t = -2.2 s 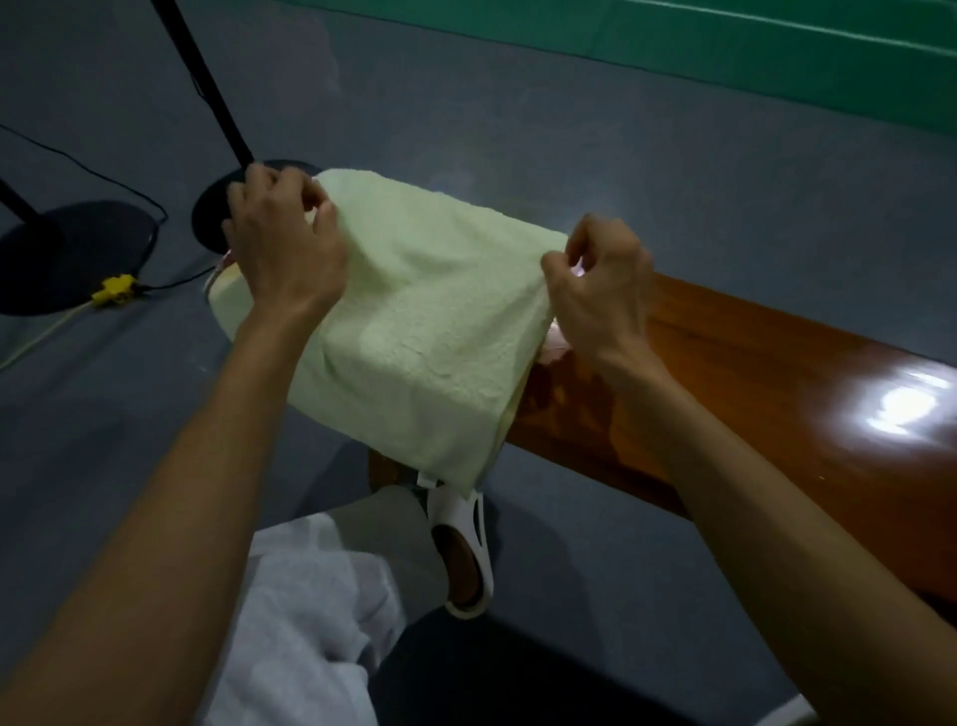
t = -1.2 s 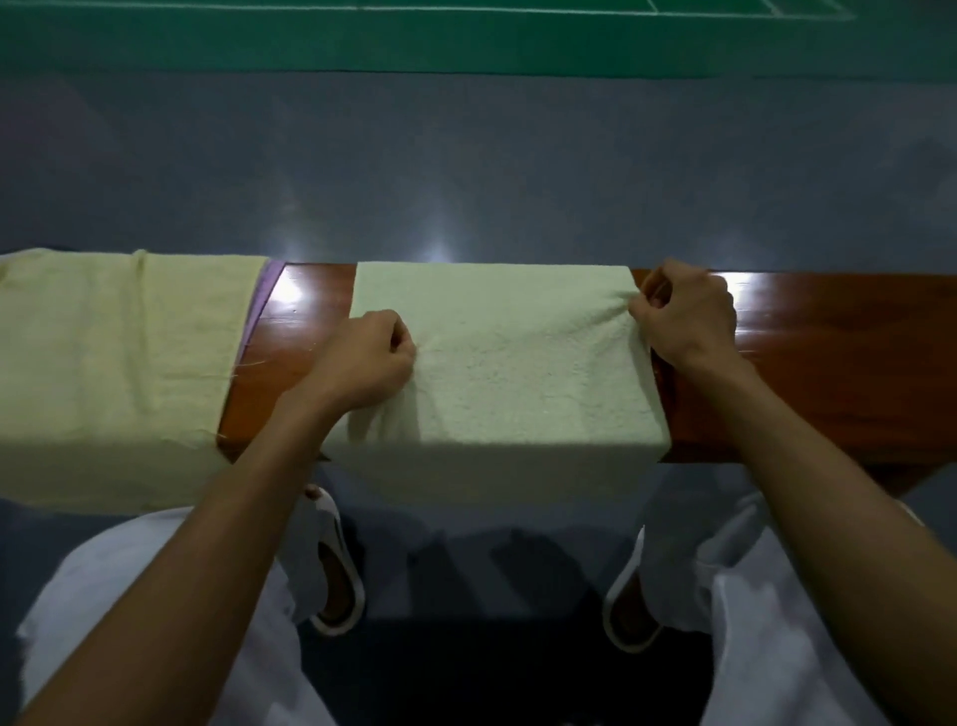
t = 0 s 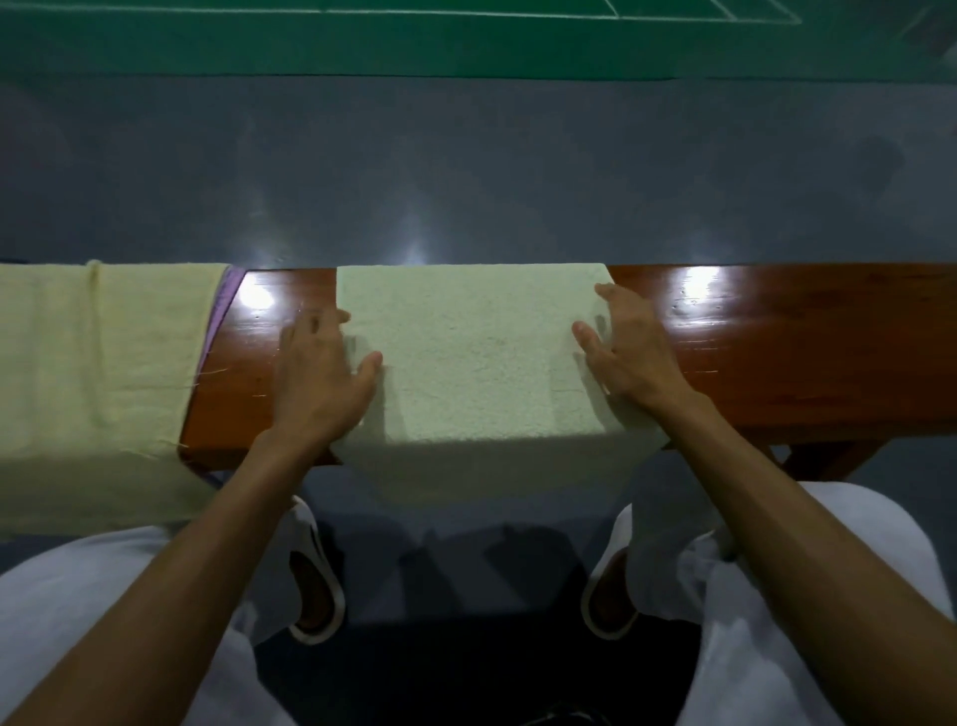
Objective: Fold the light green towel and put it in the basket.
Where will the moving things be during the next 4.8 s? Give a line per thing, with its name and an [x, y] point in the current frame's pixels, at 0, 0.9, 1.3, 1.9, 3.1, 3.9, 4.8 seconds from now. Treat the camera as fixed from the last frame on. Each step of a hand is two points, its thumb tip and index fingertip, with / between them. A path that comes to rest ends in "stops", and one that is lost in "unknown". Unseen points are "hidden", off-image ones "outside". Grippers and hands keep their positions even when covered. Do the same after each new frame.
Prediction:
light green striped towel: [486, 367] [468, 368] [470, 366] [479, 365] [482, 363] [474, 295] [487, 361]
left hand: [383, 350]/[348, 318] [341, 349]/[323, 308] [334, 350]/[329, 328] [335, 329]/[317, 323] [319, 303]/[329, 308] [314, 325]/[321, 318] [396, 327]/[402, 328]
right hand: [578, 325]/[598, 291] [590, 334]/[604, 293] [594, 343]/[598, 310] [614, 317]/[613, 301] [634, 274]/[621, 281] [647, 305]/[645, 309] [570, 333]/[577, 343]

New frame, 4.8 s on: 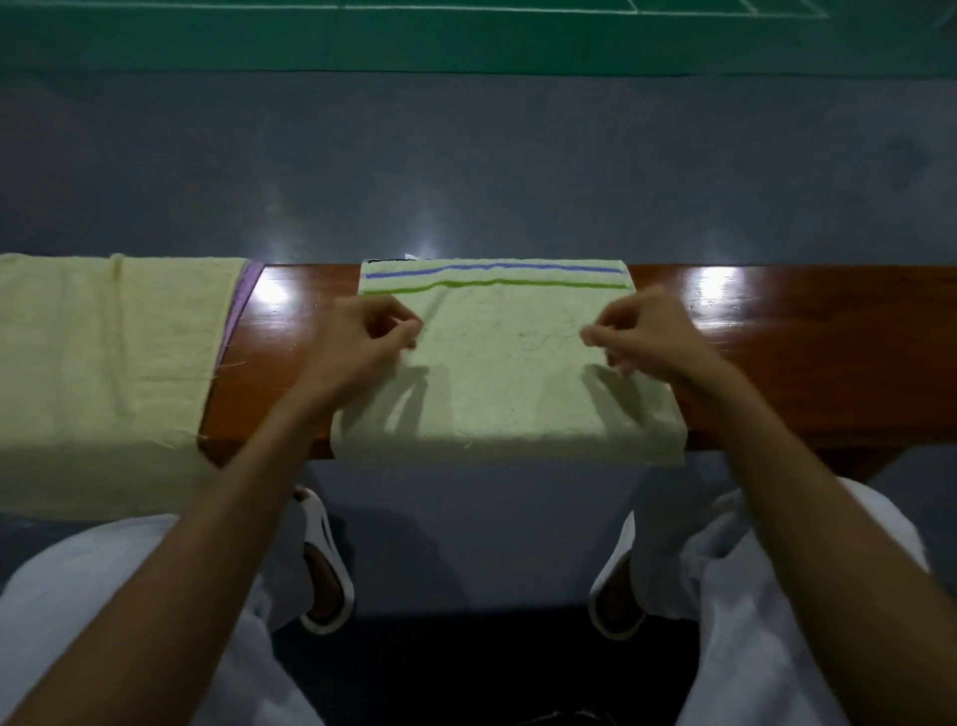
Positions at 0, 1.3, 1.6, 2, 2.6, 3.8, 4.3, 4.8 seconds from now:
left hand: [412, 324]/[418, 325] [402, 346]/[376, 305] [352, 337]/[335, 330] [369, 335]/[358, 338] [370, 321]/[361, 325] [368, 347]/[374, 320] [342, 316]/[353, 300] [327, 283]/[328, 288]
right hand: [585, 332]/[592, 343] [585, 327]/[608, 304] [646, 320]/[661, 316] [627, 326]/[635, 327] [633, 315]/[640, 319] [635, 343]/[629, 308] [649, 317]/[655, 281] [671, 273]/[679, 264]

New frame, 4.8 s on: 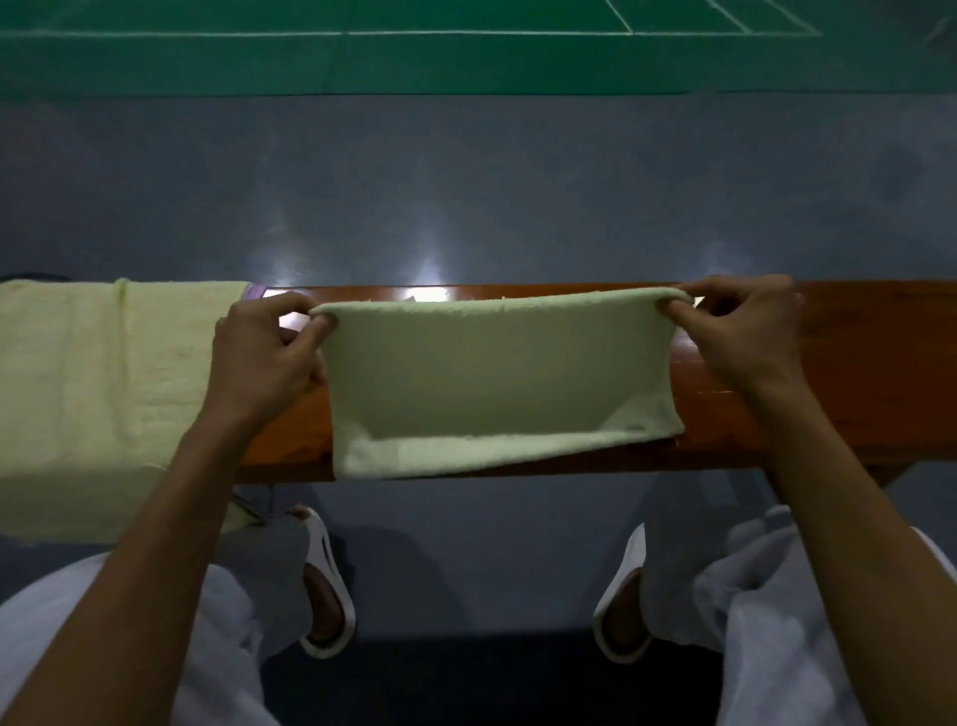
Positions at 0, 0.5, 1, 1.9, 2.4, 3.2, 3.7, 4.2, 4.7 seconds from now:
light green striped towel: [501, 377] [494, 265] [486, 369] [485, 367] [483, 367] [487, 369] [541, 372] [463, 387] [465, 374]
left hand: [327, 309]/[328, 313] [307, 272]/[298, 282] [347, 399]/[312, 413] [430, 355]/[390, 306] [406, 354]/[362, 308] [506, 389]/[461, 342] [455, 354]/[456, 349] [389, 319]/[416, 351] [395, 365]/[392, 368]
right hand: [667, 294]/[676, 285] [671, 249]/[689, 257] [638, 401]/[662, 404] [535, 348]/[561, 300] [548, 346]/[575, 300] [594, 347]/[627, 351] [648, 336]/[657, 337] [428, 339]/[431, 307] [529, 326]/[532, 314]

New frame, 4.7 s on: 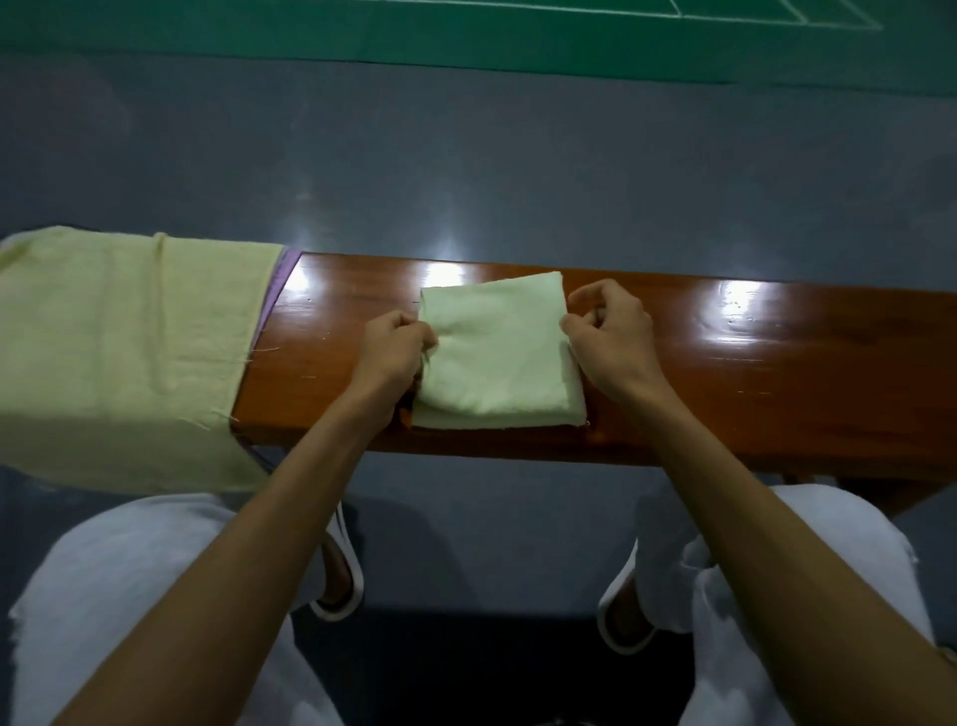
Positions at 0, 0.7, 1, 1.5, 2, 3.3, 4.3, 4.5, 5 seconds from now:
light green striped towel: [498, 353] [494, 342] [485, 353] [489, 355] [495, 354] [505, 355] [514, 344] [520, 344] [503, 343]
left hand: [428, 339]/[425, 341] [503, 343]/[474, 295] [470, 342]/[436, 292] [438, 339]/[406, 296] [425, 382]/[437, 343] [439, 355]/[444, 333] [493, 345]/[472, 302] [511, 373]/[507, 320] [481, 352]/[467, 308]
right hand: [568, 310]/[572, 297] [499, 347]/[511, 292] [500, 342]/[523, 289] [529, 334]/[543, 280] [560, 367]/[561, 334] [568, 353]/[570, 335] [545, 301]/[577, 339] [552, 294]/[584, 286] [538, 335]/[528, 299]

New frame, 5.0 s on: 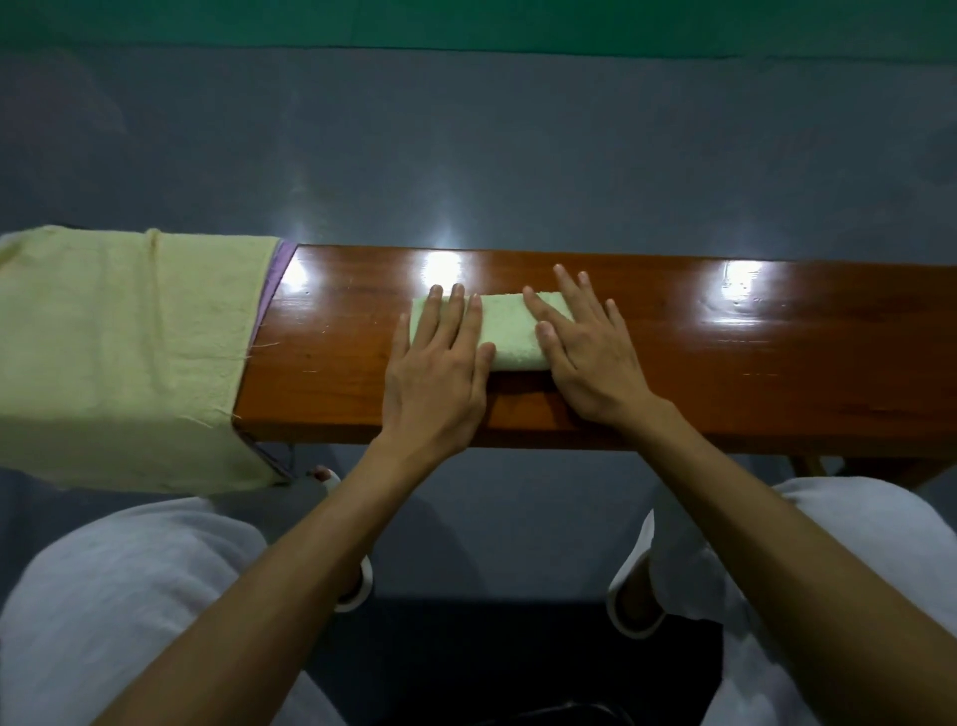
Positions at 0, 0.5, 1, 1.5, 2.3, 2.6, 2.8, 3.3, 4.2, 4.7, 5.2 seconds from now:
light green striped towel: [507, 331] [496, 334] [500, 333] [505, 330] [577, 327] [656, 318] [721, 322] [900, 358] outside outside outside
left hand: [485, 341]/[469, 296] [446, 337]/[445, 296] [438, 326]/[437, 299] [459, 330]/[460, 300] [513, 310]/[531, 287] [581, 302]/[596, 278] [637, 302]/[657, 275] [782, 338]/[821, 298] outside outside outside
right hand: [542, 323]/[531, 286] [551, 325]/[544, 291] [554, 319]/[552, 279] [548, 323]/[546, 288] [629, 318]/[621, 287] [706, 307]/[700, 273] [771, 313]/[760, 279] [952, 353]/[933, 310] outside outside outside

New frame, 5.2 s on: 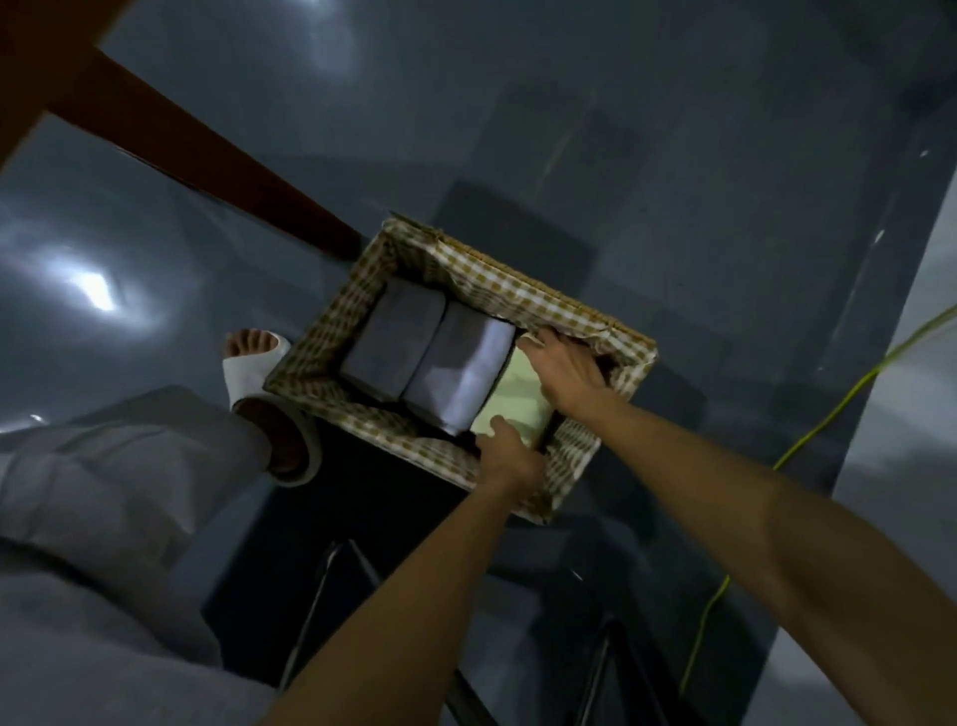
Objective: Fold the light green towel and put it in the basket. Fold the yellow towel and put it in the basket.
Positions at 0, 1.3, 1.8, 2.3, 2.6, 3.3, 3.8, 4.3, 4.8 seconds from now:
light green striped towel: [517, 398] [507, 415] [507, 415] hidden hidden hidden hidden hidden hidden
left hand: [545, 456]/[505, 424] [230, 326]/[225, 283] outside outside unknown
right hand: [551, 370]/[530, 341] [288, 304]/[287, 272] outside outside outside outside unknown

